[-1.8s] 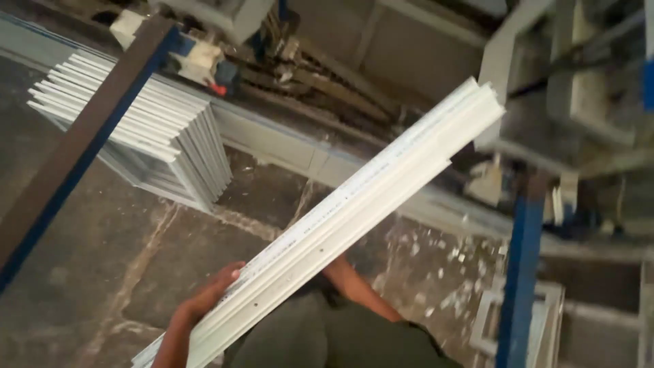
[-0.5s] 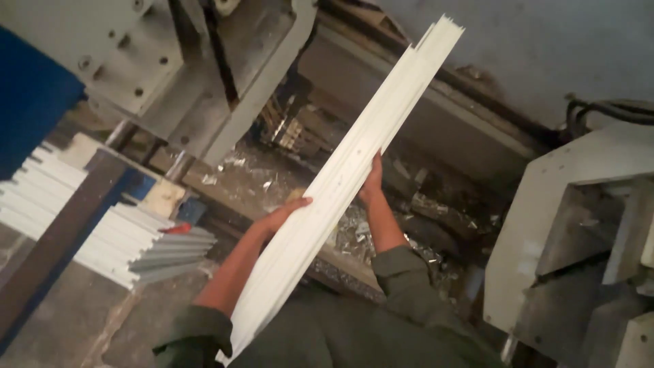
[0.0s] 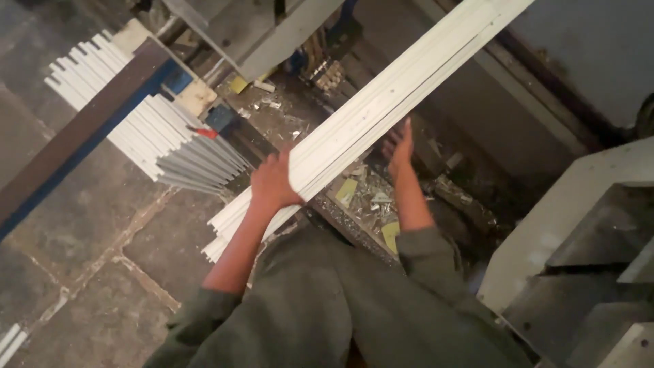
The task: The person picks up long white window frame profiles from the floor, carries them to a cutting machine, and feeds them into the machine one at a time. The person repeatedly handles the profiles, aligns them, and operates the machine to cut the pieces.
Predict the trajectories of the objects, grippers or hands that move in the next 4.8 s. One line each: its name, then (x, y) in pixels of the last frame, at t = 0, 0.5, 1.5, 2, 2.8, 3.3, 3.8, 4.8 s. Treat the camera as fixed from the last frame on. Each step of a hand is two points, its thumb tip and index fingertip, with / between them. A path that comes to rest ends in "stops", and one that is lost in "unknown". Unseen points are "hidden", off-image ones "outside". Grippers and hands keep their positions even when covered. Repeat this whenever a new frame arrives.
long white profile with BAYDEE tape: (363, 110) (377, 158) (378, 175) (378, 175) (359, 177) (315, 204) (239, 213) (238, 218)
long white profile with hole: (370, 121) (374, 133) hidden hidden hidden hidden hidden (342, 139)
short white profile with BAYDEE tape: (419, 82) (415, 118) (470, 145) (476, 140) (447, 162) stops
left hand: (304, 202)/(287, 145) (270, 226)/(254, 183) (372, 247)/(365, 204) (382, 246)/(377, 204) (268, 223)/(259, 194) (248, 243)/(241, 210) (166, 294)/(157, 245) (72, 206)/(69, 180)
right hand: (408, 123)/(398, 127) (353, 206)/(346, 202) (436, 172)/(425, 162) (446, 170)/(437, 161) (443, 213)/(448, 205) (350, 196)/(341, 188) (331, 144)/(312, 126) (341, 219)/(319, 180)

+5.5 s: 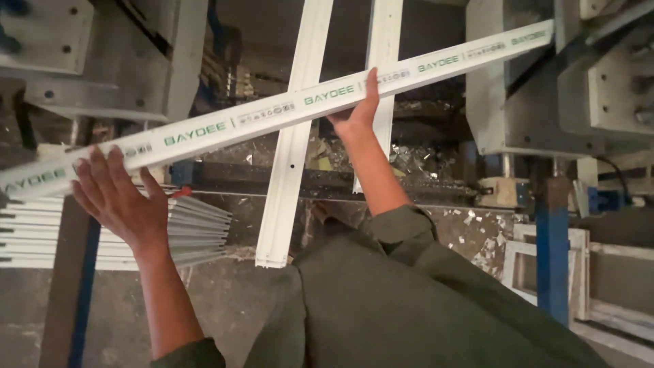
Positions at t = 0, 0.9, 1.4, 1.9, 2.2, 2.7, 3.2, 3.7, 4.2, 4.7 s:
long white profile with BAYDEE tape: (276, 112) outside (340, 17) outside stops
sliding machine head with support arm: (102, 112) (102, 112) (102, 112) (102, 112) (102, 112) (102, 112) (102, 112) (117, 124) (124, 125) (127, 132)
left hand: (144, 183)/(117, 161) (254, 308)/(233, 309) (230, 305)/(207, 305) (3, 205)/outside outside outside outside (42, 319)/(49, 325) (41, 318)/(49, 327) (47, 311)/(58, 333)
right hand: (374, 77)/(351, 78) outside (388, 13)/(381, 28) (364, 134)/(348, 138) (355, 155)/(340, 155) (321, 177)/(309, 177) (296, 217)/(289, 210) (182, 236)/(180, 230) (165, 232)/(167, 228) (223, 235)/(218, 232)

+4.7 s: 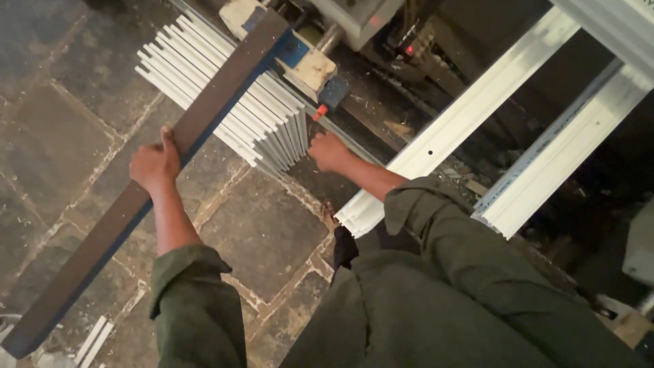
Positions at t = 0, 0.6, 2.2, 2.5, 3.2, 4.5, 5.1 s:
short white profile with BAYDEE tape: (567, 148) (567, 148) (567, 148) (567, 148) (567, 148) (534, 225) outside
sliding machine head with support arm: (312, 15) (330, 38) (341, 49) (353, 60) (314, 34) (344, 36) (344, 36)
left hand: (170, 128)/(163, 151) (191, 146)/(184, 169) unknown
right hand: (322, 163)/(320, 158) (327, 152)/(326, 150) (307, 125)/(302, 111) (314, 147)/(314, 123) (343, 171)/(347, 148) (428, 322)/(495, 330) outside

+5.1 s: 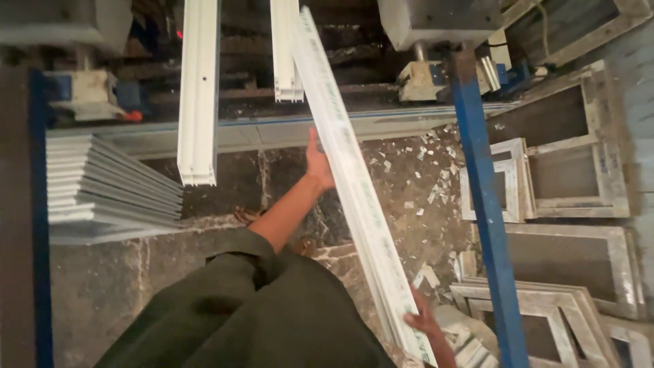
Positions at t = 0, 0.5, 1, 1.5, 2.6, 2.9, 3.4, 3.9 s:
short white profile with BAYDEE tape: (358, 194) (386, 209) (358, 168) (250, 144) (60, 116) (82, 99) (115, 104) (82, 116)
left hand: (312, 130)/(356, 136) (374, 158)/(389, 165) (352, 158)/(335, 140) (187, 108)/(153, 107) outside outside outside (0, 267)/outside
right hand: (400, 315)/(395, 284) (411, 358)/(413, 324) (400, 276)/(386, 270) (266, 217)/(252, 202) outside outside (30, 49)/outside outside

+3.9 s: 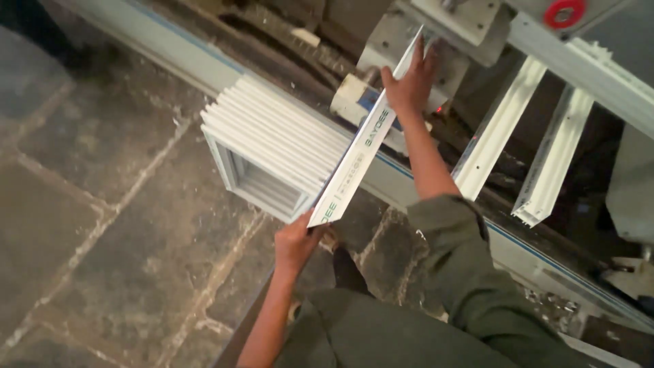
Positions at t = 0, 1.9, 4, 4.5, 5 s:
short white profile with BAYDEE tape: (370, 133) (379, 131) (383, 137) (369, 135) (442, 142)
left hand: (328, 226)/(315, 208) (327, 228)/(309, 227) (331, 229)/(312, 225) (322, 224)/(302, 214) (433, 236)/(415, 227)
right hand: (388, 70)/(427, 35) (451, 18)/(462, 21) unknown

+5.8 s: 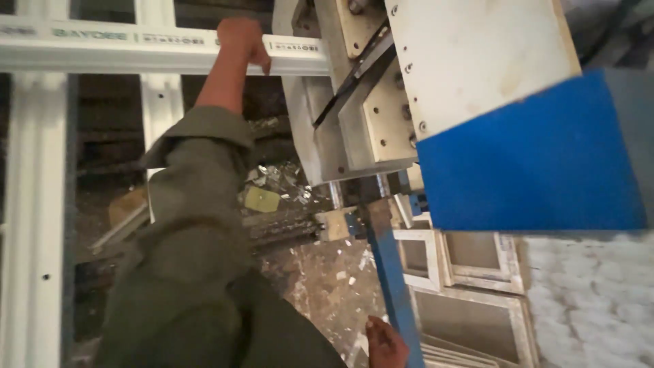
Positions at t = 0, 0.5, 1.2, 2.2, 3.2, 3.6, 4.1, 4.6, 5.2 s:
long white profile with BAYDEE tape: (133, 46) (133, 41) (174, 47) (91, 45) (76, 108) (69, 53) (11, 29) outside outside
left hand: (262, 72)/(251, 39) (268, 69)/(256, 41) (263, 71)/(248, 47) (268, 74)/(258, 44) outside outside outside unknown
right hand: (368, 325)/(372, 317) (396, 283)/(400, 277) (538, 237)/(592, 232) (374, 270)/(391, 257) (213, 264)/(215, 252) outside outside outside outside

